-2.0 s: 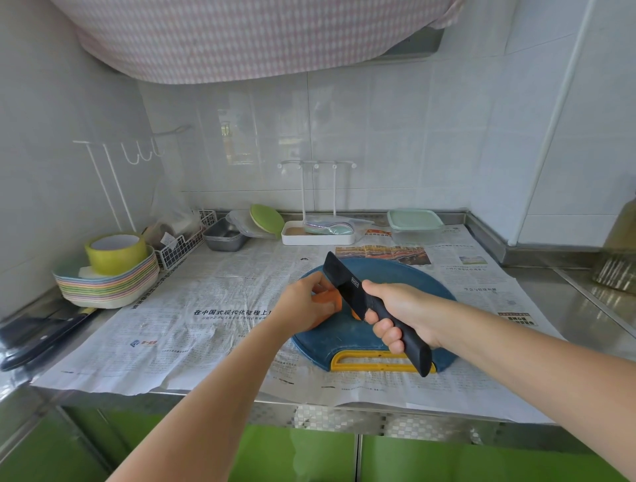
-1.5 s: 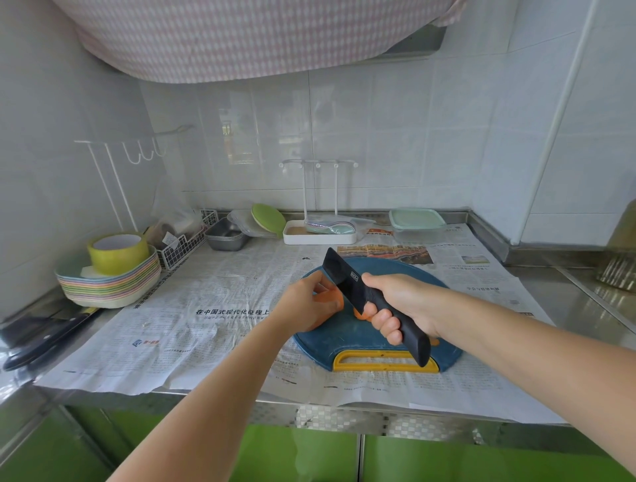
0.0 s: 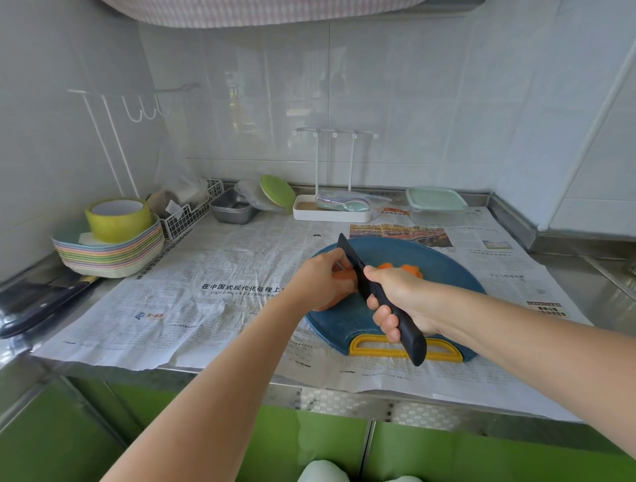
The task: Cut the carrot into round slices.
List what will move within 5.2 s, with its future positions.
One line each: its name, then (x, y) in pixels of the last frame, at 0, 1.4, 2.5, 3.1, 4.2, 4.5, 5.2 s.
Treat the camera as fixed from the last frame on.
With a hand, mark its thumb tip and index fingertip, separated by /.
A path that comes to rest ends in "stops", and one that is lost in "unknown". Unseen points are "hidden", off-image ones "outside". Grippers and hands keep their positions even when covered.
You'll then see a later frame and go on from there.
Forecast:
black kitchen knife: (376, 292) (391, 286) (387, 285) (377, 289) (368, 294) (368, 291) (367, 303)
right hand: (364, 271)/(373, 306) (380, 259)/(392, 299) (373, 262)/(384, 298) (365, 267)/(373, 301) (358, 273)/(366, 309) (359, 271)/(366, 303) (356, 282)/(364, 318)

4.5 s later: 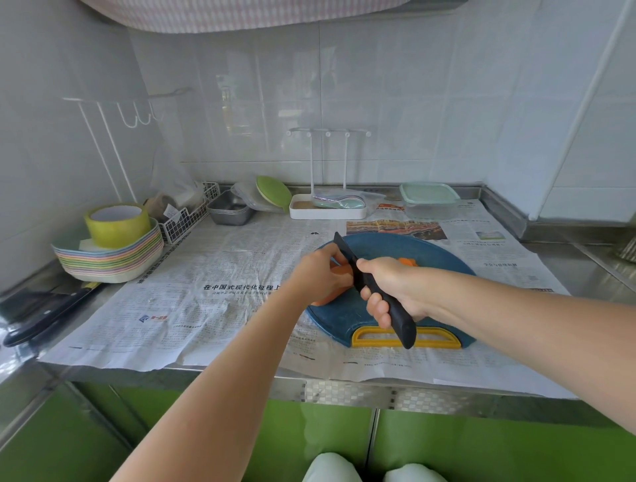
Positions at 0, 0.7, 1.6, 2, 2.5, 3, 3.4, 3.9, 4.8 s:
black kitchen knife: (368, 283) (368, 296) (396, 289) (394, 284) (394, 285) (384, 286) (374, 298) (373, 288) (383, 304)
right hand: (358, 265)/(366, 295) (356, 276)/(365, 310) (382, 264)/(395, 302) (381, 259)/(394, 298) (379, 261)/(392, 299) (369, 264)/(383, 299) (361, 276)/(373, 309) (366, 265)/(373, 299) (378, 281)/(386, 319)

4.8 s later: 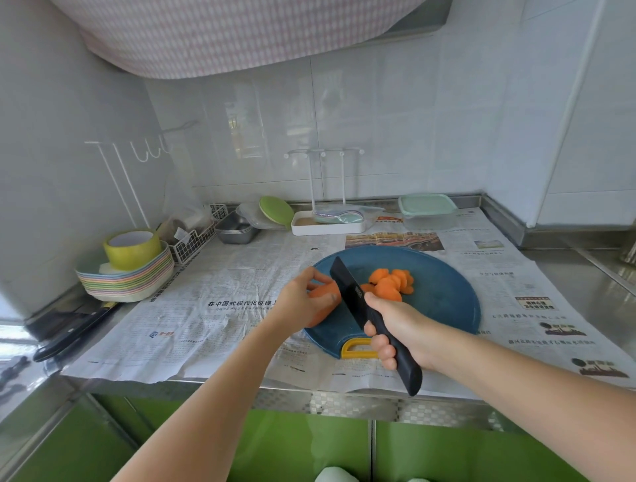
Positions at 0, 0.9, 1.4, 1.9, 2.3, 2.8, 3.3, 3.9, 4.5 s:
black kitchen knife: (369, 317) (382, 300) (380, 299) (377, 298) (378, 294) (372, 295) (365, 301) stops
orange carrot: (323, 295) (337, 294) stops
left hand: (336, 291)/(331, 281) (351, 291)/(342, 282) (346, 289)/(339, 282) (345, 288)/(337, 281) (348, 288)/(340, 282) (345, 289)/(338, 284) stops
right hand: (364, 294)/(371, 332) (369, 277)/(384, 315) (364, 276)/(382, 313) (361, 276)/(378, 313) (362, 273)/(379, 306) (356, 275)/(373, 307) (351, 282)/(368, 315) (348, 285)/(364, 321) (347, 284)/(363, 318)

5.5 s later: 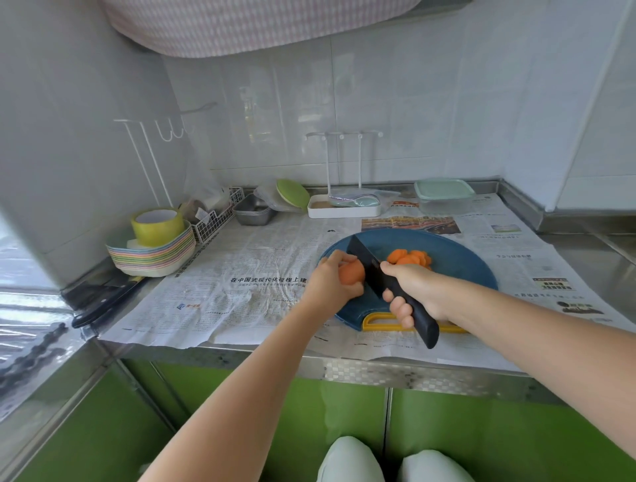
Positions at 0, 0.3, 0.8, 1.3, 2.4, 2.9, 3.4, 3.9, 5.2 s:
black kitchen knife: (388, 285) (409, 274) (403, 274) (399, 272) (386, 271) (381, 274) (375, 276) (368, 282) (385, 273)
left hand: (359, 283)/(354, 259) (360, 276)/(353, 257) (360, 273)/(354, 257) (362, 272)/(354, 258) (360, 273)/(352, 257) (358, 274)/(350, 257) stops
right hand: (378, 265)/(389, 298) (398, 249)/(409, 286) (390, 252)/(405, 288) (385, 249)/(398, 284) (374, 250)/(386, 282) (369, 254)/(382, 285) (365, 257)/(376, 289) (360, 263)/(369, 296) (375, 252)/(387, 286)

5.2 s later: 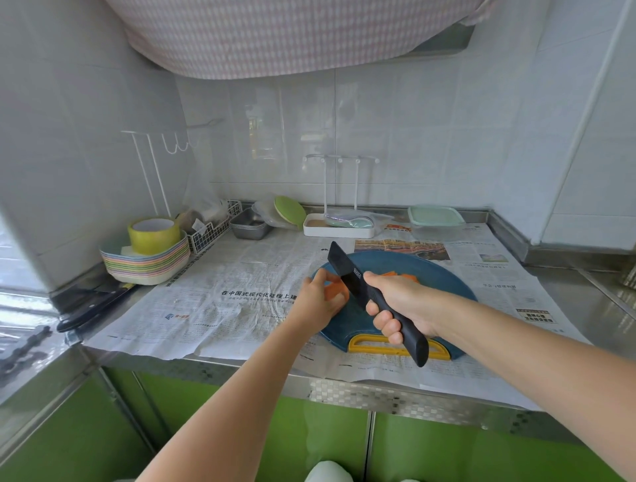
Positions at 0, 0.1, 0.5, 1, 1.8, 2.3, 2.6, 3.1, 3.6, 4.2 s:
black kitchen knife: (372, 296) (372, 296) (371, 294) (364, 296) (353, 304) (384, 296) (378, 293) (373, 294) (371, 289) (363, 293)
right hand: (363, 275)/(373, 310) (364, 275)/(373, 310) (361, 273)/(373, 307) (355, 276)/(366, 309) (345, 285)/(354, 318) (380, 275)/(386, 308) (370, 268)/(379, 302) (364, 272)/(374, 306) (360, 268)/(373, 298) (352, 273)/(365, 303)

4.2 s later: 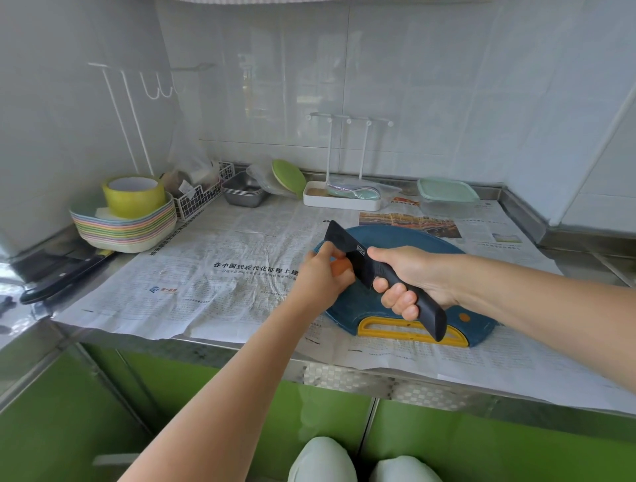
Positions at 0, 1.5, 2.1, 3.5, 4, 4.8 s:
black kitchen knife: (379, 272) (361, 280) (389, 276) (386, 271) (376, 272) (366, 275)
right hand: (366, 249)/(382, 284) (353, 259)/(360, 297) (378, 249)/(391, 291) (371, 246)/(390, 284) (363, 249)/(382, 287) (353, 253)/(370, 292)

